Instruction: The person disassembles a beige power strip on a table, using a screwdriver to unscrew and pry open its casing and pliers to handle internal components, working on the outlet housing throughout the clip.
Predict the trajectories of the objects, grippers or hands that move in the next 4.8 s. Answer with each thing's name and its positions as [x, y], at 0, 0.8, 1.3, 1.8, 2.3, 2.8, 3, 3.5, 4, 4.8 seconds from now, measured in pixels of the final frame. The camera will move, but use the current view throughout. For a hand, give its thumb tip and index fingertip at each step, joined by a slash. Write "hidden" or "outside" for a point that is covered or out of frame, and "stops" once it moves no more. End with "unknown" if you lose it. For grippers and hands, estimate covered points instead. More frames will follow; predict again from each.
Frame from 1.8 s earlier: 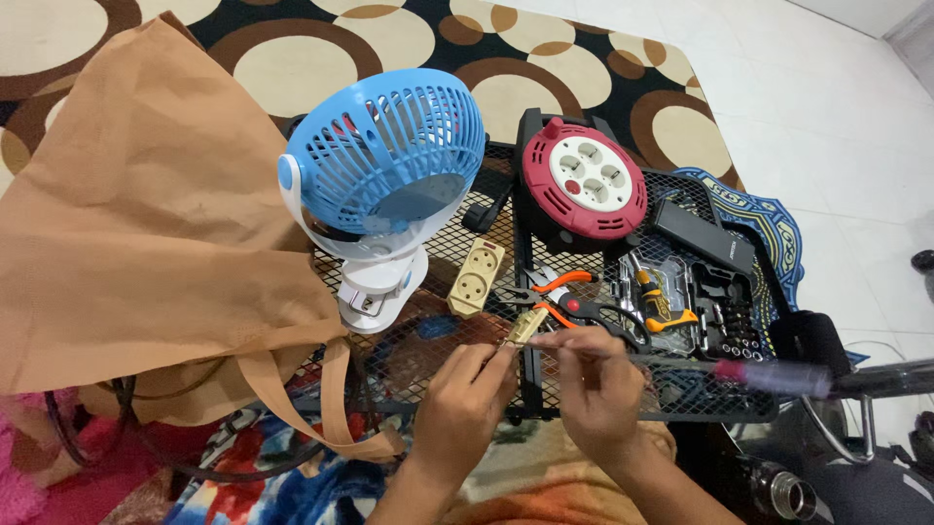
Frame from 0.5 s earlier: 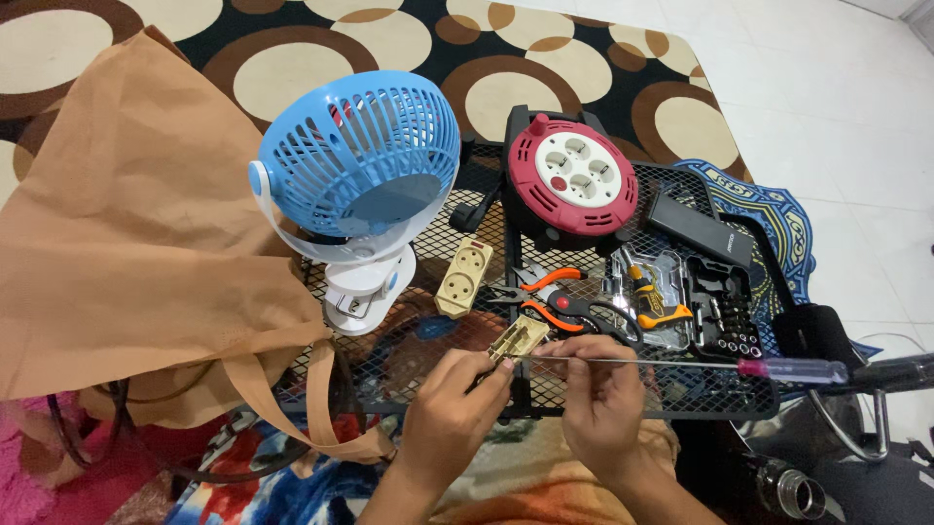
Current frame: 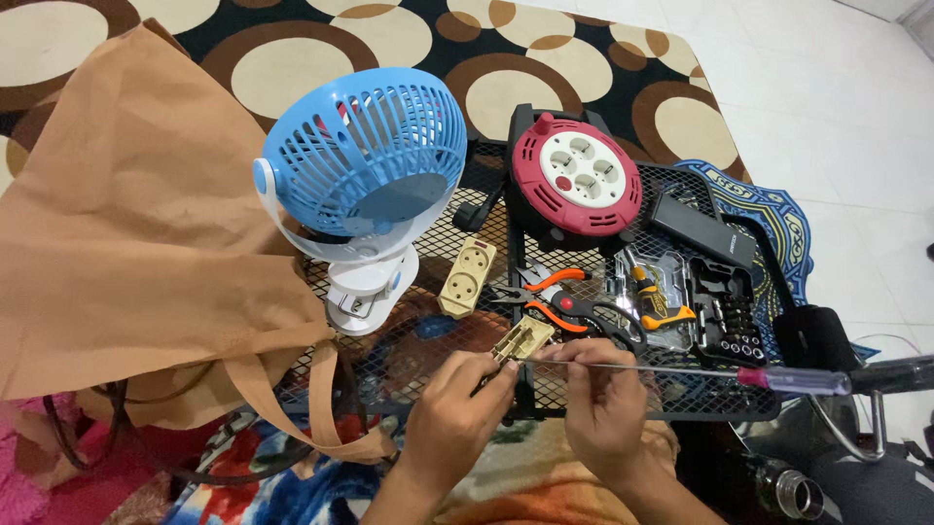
long screwdriver with purple handle: [700, 372] [711, 342] [698, 329] [708, 347] [686, 427] [718, 386] [712, 380] [712, 400] [626, 343] [697, 384]
left hand: [511, 389]/[512, 367] [522, 397]/[524, 378] [520, 400]/[525, 376] [525, 394]/[526, 377] [517, 384]/[515, 363] [527, 394]/[523, 374] [524, 396]/[524, 372] [525, 390]/[521, 374] [528, 399]/[525, 376] [519, 389]/[514, 375]
right hand: [572, 361]/[576, 355] [593, 354]/[593, 347] [591, 352]/[590, 346] [588, 360]/[593, 350] [567, 377]/[575, 372] [587, 369]/[594, 364] [582, 366]/[589, 364] [578, 372]/[587, 366] [559, 357]/[560, 349] [577, 371]/[583, 361]

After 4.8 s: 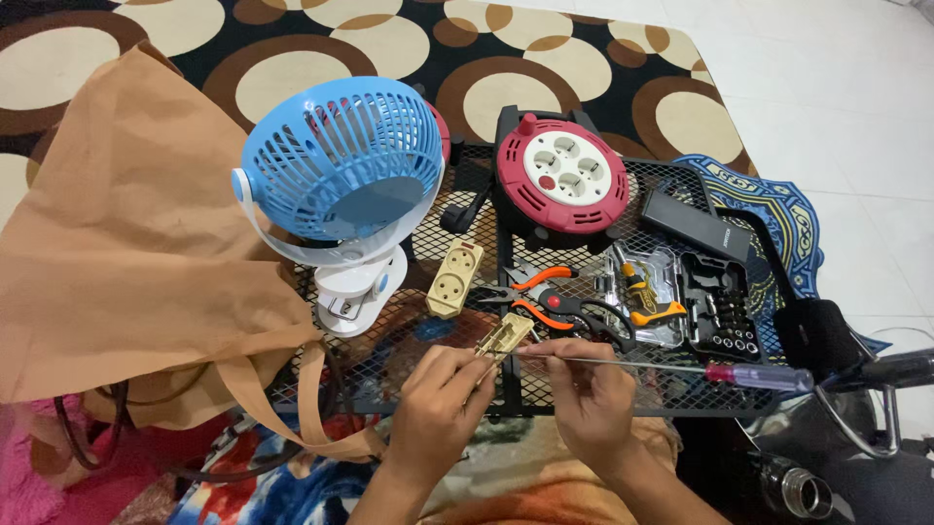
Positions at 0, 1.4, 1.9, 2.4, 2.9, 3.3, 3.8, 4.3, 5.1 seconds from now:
long screwdriver with purple handle: [671, 367] [707, 389] [707, 397] [700, 407] [697, 421] [592, 260] [687, 292] [748, 332] [725, 392]
open beige power strip base: [501, 343] [513, 342] [512, 346] [509, 347] [508, 344] [505, 342] [505, 339] [512, 342] [521, 343]
left hand: [492, 376]/[487, 361] [507, 389]/[505, 362] [507, 388]/[503, 368] [507, 390]/[498, 371] [504, 389]/[502, 363] [503, 378]/[499, 359] [501, 372]/[497, 354] [508, 376]/[506, 356] [517, 380]/[515, 362]
right hand: [553, 358]/[558, 347] [586, 367]/[592, 359] [580, 376]/[589, 366] [576, 380]/[586, 369] [571, 381]/[580, 371] [607, 337]/[602, 327] [618, 339]/[615, 341] [620, 340]/[623, 336] [592, 363]/[599, 359]

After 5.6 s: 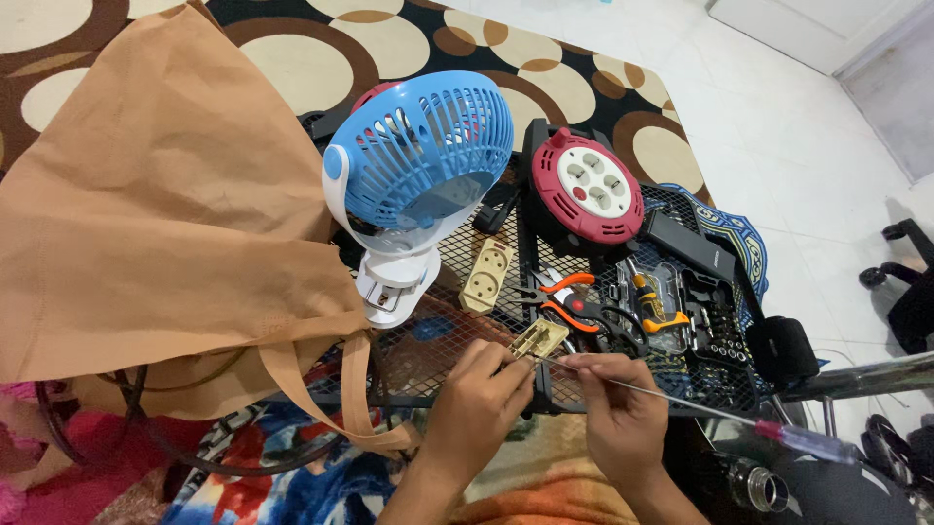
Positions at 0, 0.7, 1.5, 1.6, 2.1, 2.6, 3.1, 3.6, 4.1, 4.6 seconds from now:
long screwdriver with purple handle: [712, 411] [704, 398] [704, 403] [703, 407] [691, 414] [692, 372] [658, 338] [697, 383] [687, 407] [685, 393]
open beige power strip base: [536, 346] [527, 340] [528, 340] [527, 340] [523, 339] [524, 343] [536, 375] [542, 353] [522, 351] [517, 350]
left hand: [531, 381]/[528, 366] [525, 377]/[519, 359] [527, 379]/[524, 357] [527, 378]/[524, 359] [513, 386]/[525, 351] [519, 369]/[510, 337] [512, 388]/[522, 356] [526, 394]/[532, 371] [519, 390]/[517, 356] [500, 384]/[511, 348]
right hand: [585, 371]/[594, 367] [580, 367]/[586, 363] [579, 369]/[587, 366] [576, 370]/[585, 366] [565, 368]/[567, 365] [562, 350]/[568, 347] [557, 356]/[557, 350] [570, 367]/[575, 365] [571, 380]/[576, 377] [570, 374]/[571, 371]

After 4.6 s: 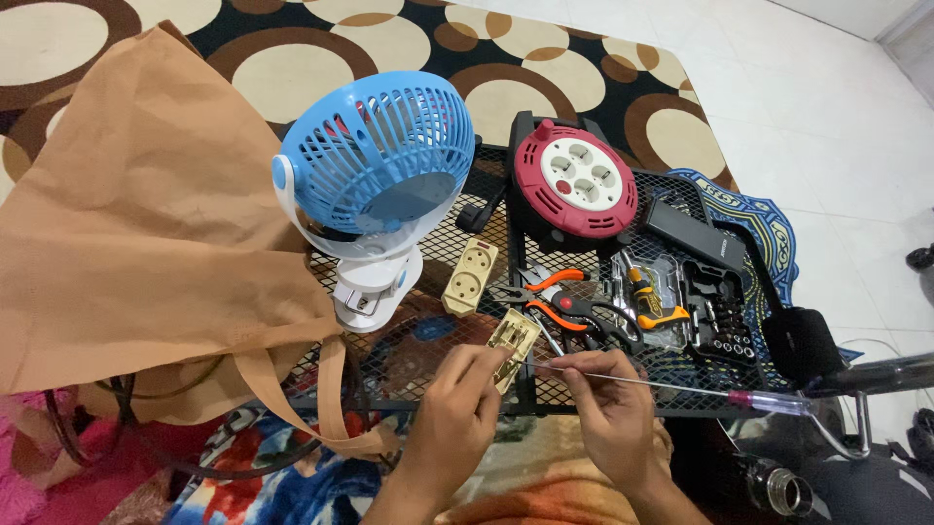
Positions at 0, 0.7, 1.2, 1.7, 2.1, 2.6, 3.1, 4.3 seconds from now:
long screwdriver with purple handle: [689, 389] [674, 400] [706, 397] [567, 293] [510, 311] [494, 323] [503, 327] [554, 315]
left hand: [493, 383]/[504, 347] [508, 382]/[497, 345] [510, 388]/[490, 334] [502, 395]/[488, 327] [515, 379]/[510, 347] [512, 379]/[506, 349] [503, 387]/[498, 339] [556, 383]/[566, 405]
right hand: [570, 370]/[571, 368] [558, 373]/[563, 371] [587, 367]/[590, 361] [589, 346]/[581, 338] [538, 362]/[522, 330] [534, 370]/[528, 348] [534, 370]/[526, 352] [565, 391]/[562, 384]

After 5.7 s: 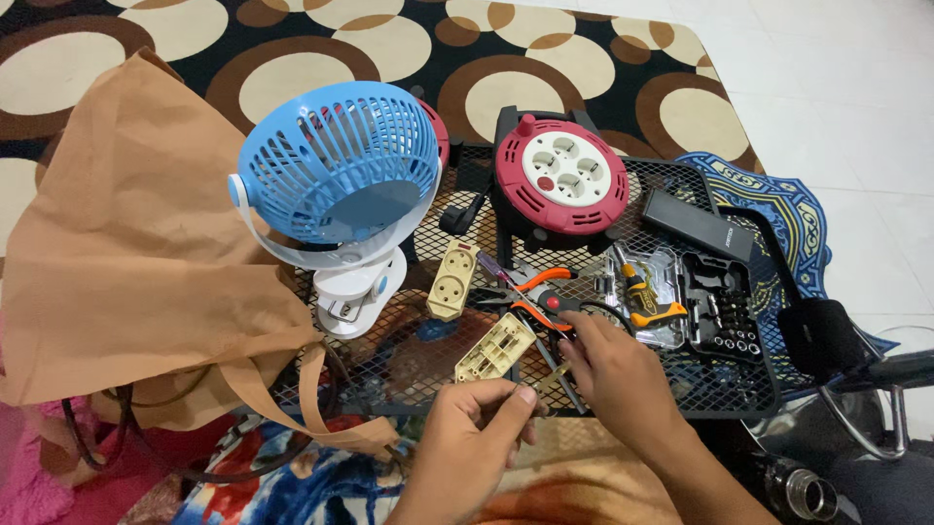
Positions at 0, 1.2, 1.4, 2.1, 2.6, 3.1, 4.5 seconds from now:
long screwdriver with purple handle: [534, 305] [504, 299] stops
thin brass contact strip: [547, 382] [509, 373] [508, 372] [529, 372] [535, 366] stops
left hand: [530, 393]/[540, 423] [509, 379]/[506, 383] [510, 380]/[507, 384] [528, 389]/[518, 382] [532, 390]/[521, 376] [528, 387]/[514, 378] [526, 387]/[513, 376]
right hand: [564, 345]/[565, 317] [533, 397]/[537, 386] [544, 396]/[551, 385] [539, 381]/[537, 378] [540, 383]/[532, 382] [540, 381]/[529, 375] [536, 376]/[522, 372]

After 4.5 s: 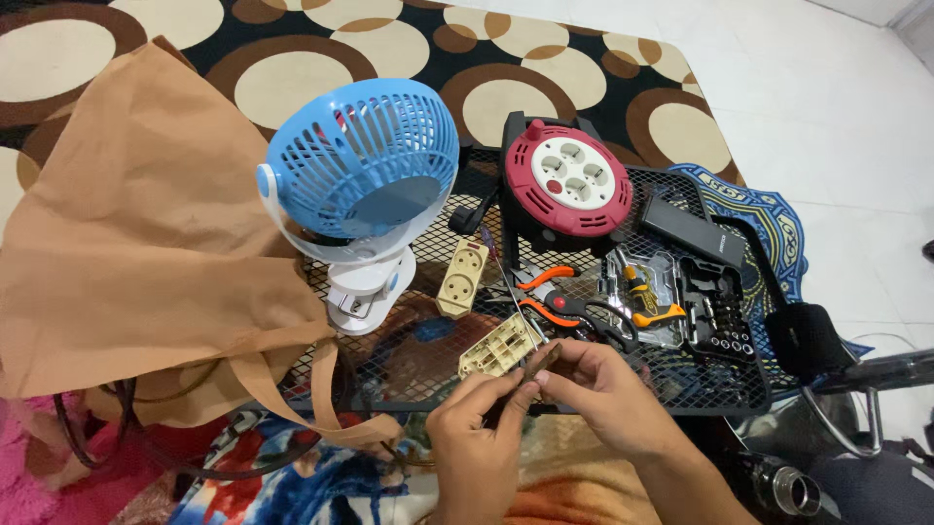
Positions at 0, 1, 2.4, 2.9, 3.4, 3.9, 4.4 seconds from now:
thin brass contact strip: [536, 365] [533, 353] [523, 326] [522, 335] [530, 343] [540, 344] [531, 347]
left hand: [532, 387]/[518, 376] [532, 373]/[519, 358] [518, 339]/[519, 345] [520, 347]/[518, 351] [524, 354]/[519, 352] [532, 359]/[530, 350] [526, 354]/[529, 362]
right hand: [540, 376]/[525, 373] [537, 365]/[526, 367] [593, 353]/[585, 339] [568, 371]/[564, 347] [547, 361]/[548, 346] [550, 362]/[550, 352] [548, 368]/[547, 357]

